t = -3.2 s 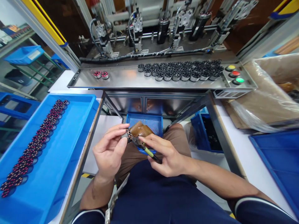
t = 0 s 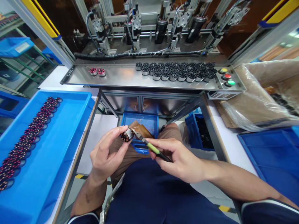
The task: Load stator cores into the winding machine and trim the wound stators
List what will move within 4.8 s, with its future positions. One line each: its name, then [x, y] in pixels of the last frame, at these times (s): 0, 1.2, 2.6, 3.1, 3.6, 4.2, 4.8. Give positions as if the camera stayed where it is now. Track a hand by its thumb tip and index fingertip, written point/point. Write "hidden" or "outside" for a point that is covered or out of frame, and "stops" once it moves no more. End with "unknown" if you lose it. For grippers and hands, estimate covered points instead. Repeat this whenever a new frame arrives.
wound stator with red coils: [127, 134] [109, 132] [98, 136] [5, 196] outside hidden hidden
green and black handled cutters: [152, 147] [161, 143] [130, 91] [116, 76] [116, 73] stops
left hand: [127, 140]/[119, 130] [101, 136]/[106, 116] [104, 142]/[94, 125] [15, 184]/[10, 184] [6, 185]/outside [41, 161]/[37, 157] [71, 78]/[70, 72]
right hand: [154, 157]/[137, 142] [157, 150]/[154, 144] [128, 102]/[122, 89] [108, 77]/[116, 69] [125, 131]/[123, 125] [131, 152]/[131, 147] [141, 149]/[134, 146]

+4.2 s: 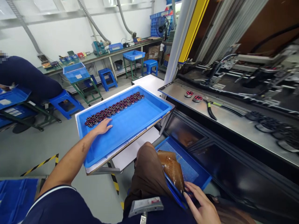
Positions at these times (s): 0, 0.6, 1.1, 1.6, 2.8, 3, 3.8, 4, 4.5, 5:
wound stator with red coils: [189, 94] [189, 94] [189, 90] [211, 141] [246, 190] [244, 186] [244, 197] [244, 196] [247, 197] [244, 197]
left hand: [113, 124]/[112, 120] [178, 91]/[179, 86] [201, 89]/[197, 86] [221, 153]/[239, 124] outside/[271, 170] [275, 221]/[268, 169] [267, 221]/[261, 168] [269, 220]/[266, 191] [268, 216]/[262, 192] [272, 215]/[268, 193]
right hand: [184, 191]/[180, 183] [196, 200]/[187, 187] [203, 209]/[194, 198] [272, 201]/[250, 175] outside outside outside outside outside outside

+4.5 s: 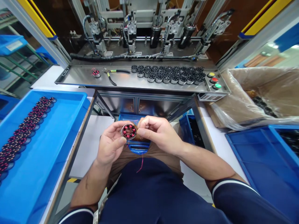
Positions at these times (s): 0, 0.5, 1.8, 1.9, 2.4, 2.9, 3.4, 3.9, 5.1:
wound stator with red coils: [129, 131] [131, 131] [137, 133] [137, 133] [138, 135] stops
left hand: [127, 137]/[127, 123] [127, 135]/[129, 122] [132, 138]/[132, 124] [132, 139]/[132, 124] [133, 141]/[133, 127] [137, 136]/[134, 127] [138, 137]/[134, 128] [139, 135]/[133, 129] [140, 136]/[136, 127]
right hand: [136, 131]/[141, 132] [141, 134]/[146, 138] [144, 129]/[146, 131] [145, 130]/[146, 131] [141, 132]/[145, 135] [144, 132]/[147, 134] stops

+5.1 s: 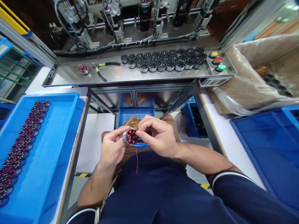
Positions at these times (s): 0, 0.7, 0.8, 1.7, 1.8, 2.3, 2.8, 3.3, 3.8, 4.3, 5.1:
wound stator with red coils: [130, 137] [129, 140] [127, 140] [123, 136] [121, 135] [114, 128] [118, 128] [120, 132] [119, 131] [117, 132] [118, 129]
left hand: [131, 136]/[128, 127] [131, 138]/[126, 129] [130, 137]/[126, 130] [125, 134]/[124, 128] [124, 133]/[122, 127] [118, 125]/[114, 120] [120, 125]/[115, 119] [121, 129]/[116, 122] [119, 130]/[113, 123] [119, 131]/[112, 125] [118, 130]/[116, 120]
right hand: [135, 132]/[141, 135] [141, 122]/[141, 124] [134, 132]/[135, 130] [121, 115]/[126, 116] [123, 112]/[128, 112] [130, 136]/[138, 136] [137, 142]/[144, 144] [126, 137]/[129, 131] [129, 125]/[137, 125] [141, 118]/[149, 121] [140, 109]/[146, 114]

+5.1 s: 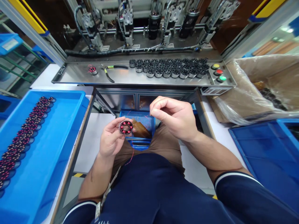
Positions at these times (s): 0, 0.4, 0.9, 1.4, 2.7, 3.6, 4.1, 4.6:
left hand: [126, 128]/[124, 118] [130, 136]/[124, 117] [131, 136]/[125, 119] [127, 139]/[123, 121] [128, 134]/[122, 117] [124, 133]/[118, 116] [122, 133]/[118, 117] [122, 135]/[118, 121]
right hand: [149, 110]/[155, 115] [149, 109]/[154, 114] [132, 122]/[133, 122] [126, 121]/[134, 124] [134, 112]/[137, 114] [127, 118]/[135, 123] [134, 116]/[138, 122] [134, 123]/[139, 127]

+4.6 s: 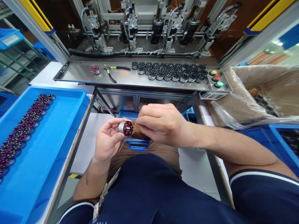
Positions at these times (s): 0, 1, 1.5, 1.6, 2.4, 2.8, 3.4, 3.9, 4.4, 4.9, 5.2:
wound stator with red coils: [126, 128] [124, 128] [125, 129] [125, 129] [131, 131] [128, 134] [127, 135] [116, 131] [121, 127] [123, 128] [126, 129]
left hand: [125, 133]/[121, 120] [123, 135]/[115, 126] [123, 136]/[115, 126] [123, 135]/[115, 126] [138, 140]/[125, 120] [137, 141]/[124, 126] [134, 143]/[119, 124] [111, 139]/[113, 120] [122, 135]/[114, 117] [124, 138]/[114, 126] [127, 139]/[122, 128]
right hand: [137, 122]/[141, 126] [146, 138]/[147, 142] [136, 123]/[136, 128] [136, 124]/[136, 130] [137, 129]/[137, 134] [129, 136]/[130, 137] [128, 136]/[131, 136] [127, 126]/[132, 127] [126, 142]/[137, 137] [138, 122]/[141, 129] [135, 125]/[138, 131]

